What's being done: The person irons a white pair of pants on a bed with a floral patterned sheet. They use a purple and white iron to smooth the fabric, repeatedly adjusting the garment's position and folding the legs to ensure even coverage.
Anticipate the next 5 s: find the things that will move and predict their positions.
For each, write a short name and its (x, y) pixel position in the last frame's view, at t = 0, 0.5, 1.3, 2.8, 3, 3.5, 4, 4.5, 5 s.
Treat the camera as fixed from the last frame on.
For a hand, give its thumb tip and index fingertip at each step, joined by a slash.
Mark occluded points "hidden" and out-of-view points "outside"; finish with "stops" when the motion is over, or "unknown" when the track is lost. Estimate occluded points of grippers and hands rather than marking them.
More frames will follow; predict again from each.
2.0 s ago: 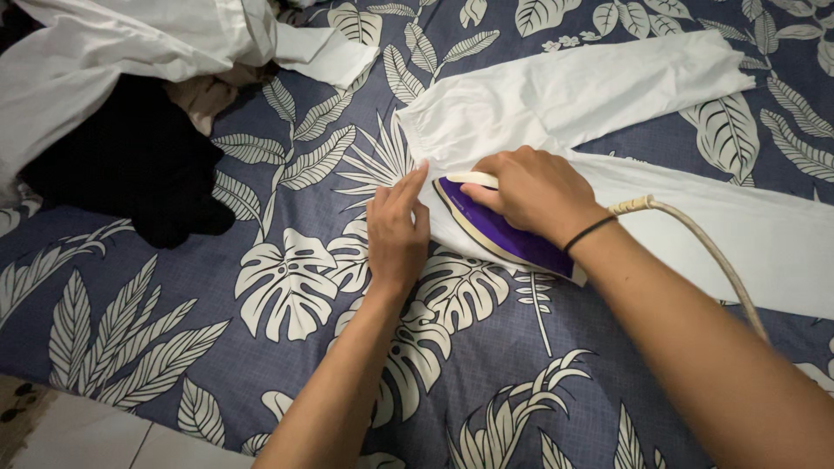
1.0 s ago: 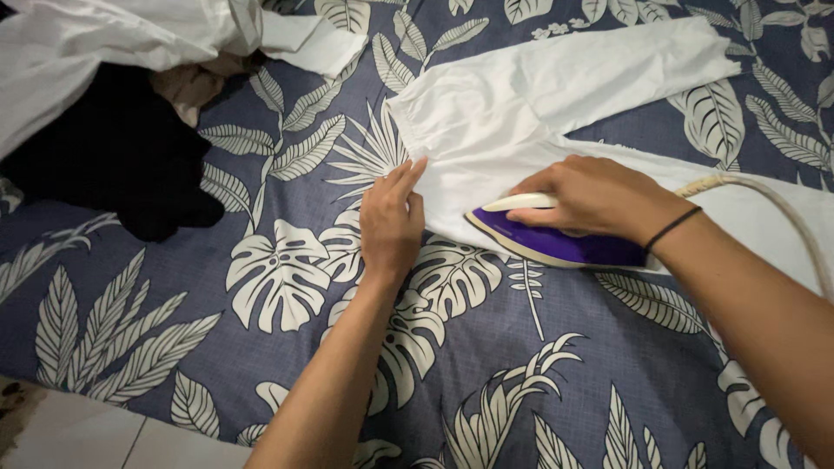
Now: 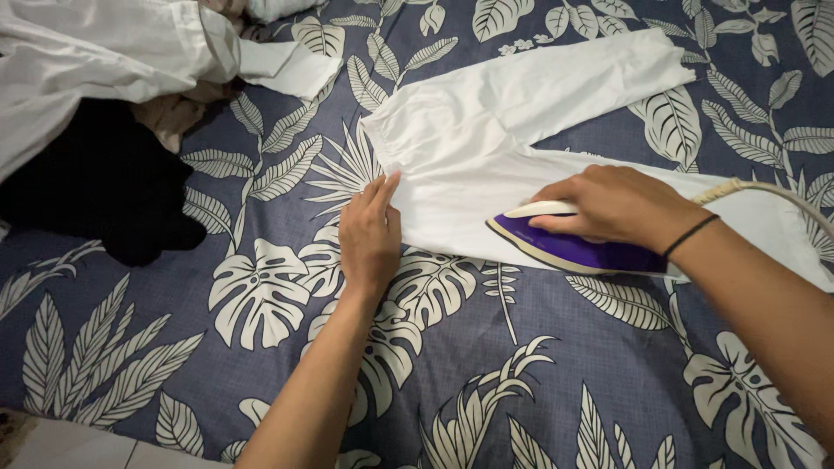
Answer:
purple and white iron: (580, 241) (524, 242) (548, 243) (509, 234) (502, 236) (557, 210) (560, 233) (581, 244) (589, 208)
left hand: (389, 209)/(395, 172) (392, 208)/(398, 169) (393, 213)/(394, 166) (418, 219)/(420, 181) (419, 220)/(420, 183) (419, 219)/(422, 182) (448, 204)/(451, 184) (490, 201)/(487, 158) (488, 203)/(486, 157)
right hand: (532, 230)/(532, 207) (478, 231)/(480, 209) (498, 226)/(506, 204) (467, 204)/(485, 191) (462, 207)/(484, 190) (517, 170)/(539, 162) (518, 203)/(534, 189) (538, 214)/(561, 195) (557, 168)/(581, 164)

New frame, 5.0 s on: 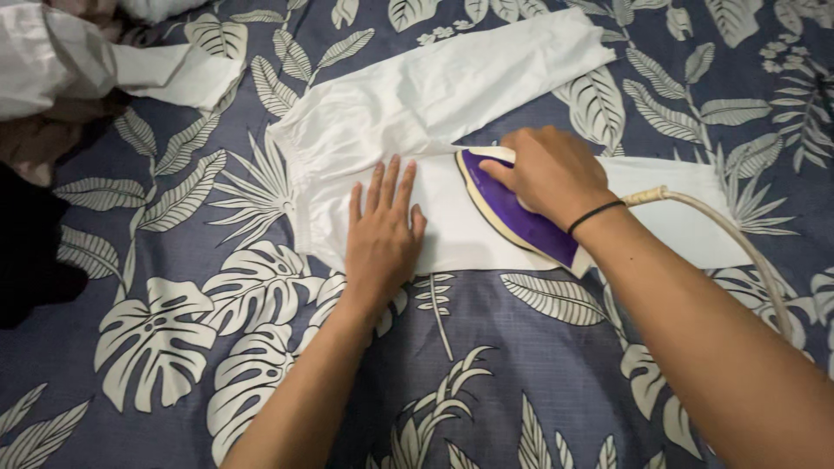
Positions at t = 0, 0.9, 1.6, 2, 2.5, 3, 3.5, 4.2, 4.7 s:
purple and white iron: (521, 208) (534, 231) (537, 210) (528, 215) (537, 212) (526, 259) (448, 266) (389, 252) (392, 283)
left hand: (416, 212)/(408, 162) (455, 177)/(460, 143) (456, 176)/(447, 146) (461, 178)/(448, 136) (448, 184)/(441, 136) (387, 199)/(373, 153) (306, 221)/(271, 208) (279, 236)/(277, 229) (283, 243)/(278, 235)
right hand: (483, 169)/(509, 161) (497, 198)/(528, 188) (498, 170)/(523, 163) (492, 177)/(521, 167) (497, 170)/(522, 162) (472, 223)/(497, 202) (393, 239)/(421, 221) (325, 228)/(358, 208) (329, 271)/(360, 244)

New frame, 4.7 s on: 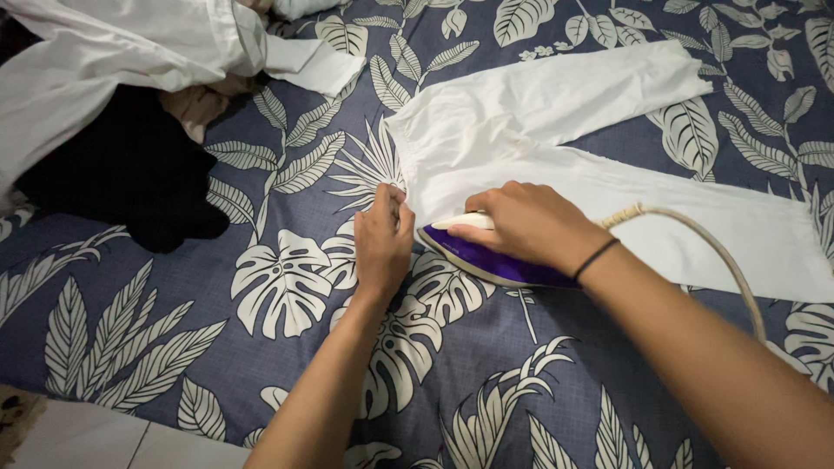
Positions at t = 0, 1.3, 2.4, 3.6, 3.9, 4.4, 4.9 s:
purple and white iron: (502, 253) (465, 271) (517, 261) (541, 249) (546, 237) (569, 271) (569, 226)
left hand: (407, 208)/(403, 201) (413, 206)/(405, 193) (452, 228)/(455, 189) (493, 216)/(490, 177) stops
right hand: (454, 233)/(474, 217) (436, 226)/(449, 215) (497, 218)/(511, 208) (524, 206)/(537, 194) (526, 192)/(541, 182) (544, 224)/(557, 213) (555, 186)/(570, 175)

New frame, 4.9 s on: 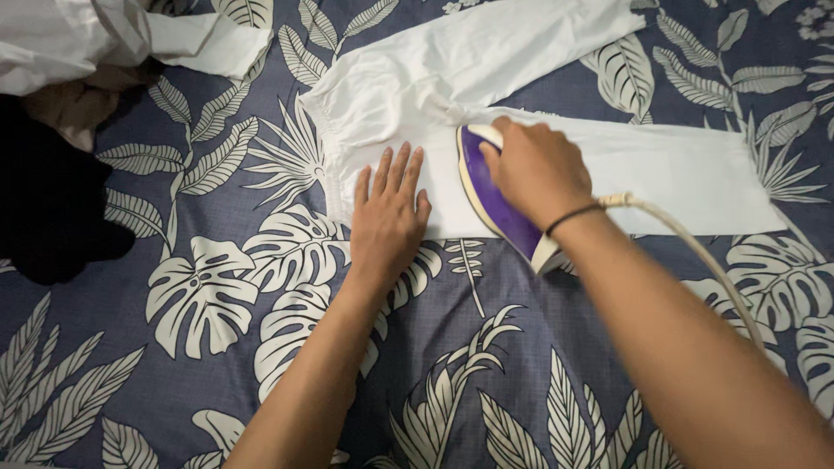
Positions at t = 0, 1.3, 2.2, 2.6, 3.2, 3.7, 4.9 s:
purple and white iron: (503, 195) (524, 181) (530, 203) (544, 193) (554, 227) (562, 187) (579, 199)
left hand: (422, 196)/(416, 149) (459, 167)/(467, 127) (468, 165)/(473, 119) (469, 164)/(476, 120) (500, 166)/(503, 126) (495, 170)/(498, 128) (498, 170)/(496, 126)
right hand: (483, 154)/(498, 140) (509, 135)/(522, 130) (513, 157)/(530, 146) (528, 142)/(542, 136) (535, 181)/(557, 174) (547, 141)/(568, 134) (565, 151)/(588, 142)

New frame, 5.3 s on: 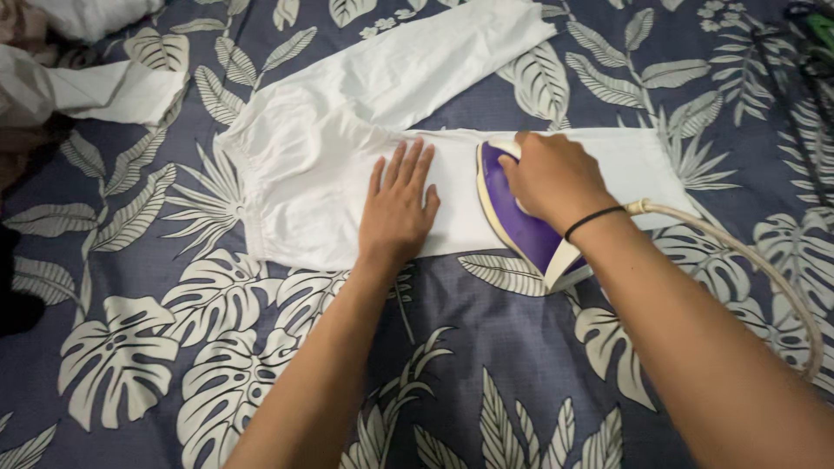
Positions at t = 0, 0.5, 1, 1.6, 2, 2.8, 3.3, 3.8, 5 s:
purple and white iron: (524, 211) (537, 243) (519, 206) (567, 198) (609, 194) (641, 200) (656, 204) (700, 249) (694, 213)
left hand: (434, 190)/(426, 147) (464, 180)/(460, 139) (467, 182)/(459, 139) (461, 180)/(454, 136) (457, 178)/(449, 134) (455, 173)/(450, 130) (453, 181)/(447, 138) (547, 211)/(537, 162) (611, 241)/(635, 192)
right hand: (503, 162)/(522, 153) (515, 195)/(537, 188) (500, 161)/(520, 154) (549, 152)/(569, 144) (596, 149)/(615, 136) (629, 152)/(646, 146) (648, 152)/(661, 145) (684, 192)/(702, 191) (681, 159)/(698, 160)

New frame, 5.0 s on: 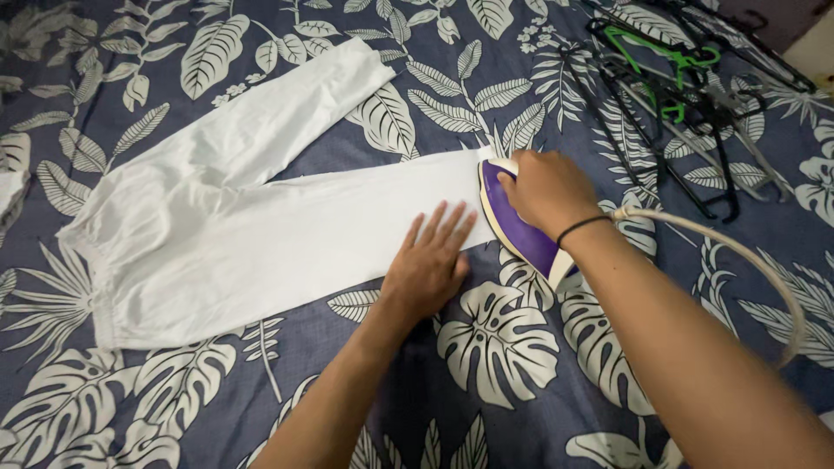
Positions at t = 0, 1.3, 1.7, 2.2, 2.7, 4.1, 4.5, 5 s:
purple and white iron: (523, 220) (418, 250) (330, 283) (257, 316) (338, 280) (473, 243) (364, 280) (265, 306)
left hand: (461, 258)/(469, 212) (215, 298)/(185, 256) (203, 303)/(180, 262) (147, 312)/(152, 284) (152, 311)/(156, 282) (145, 315)/(129, 283) (114, 321)/(74, 295) (110, 311)/(68, 273)
right hand: (500, 177)/(516, 175) (374, 246)/(413, 224) (275, 289)/(321, 257) (204, 327)/(257, 284) (286, 283)/(334, 253) (435, 236)/(473, 224) (325, 277)/(364, 260) (215, 294)/(269, 270)

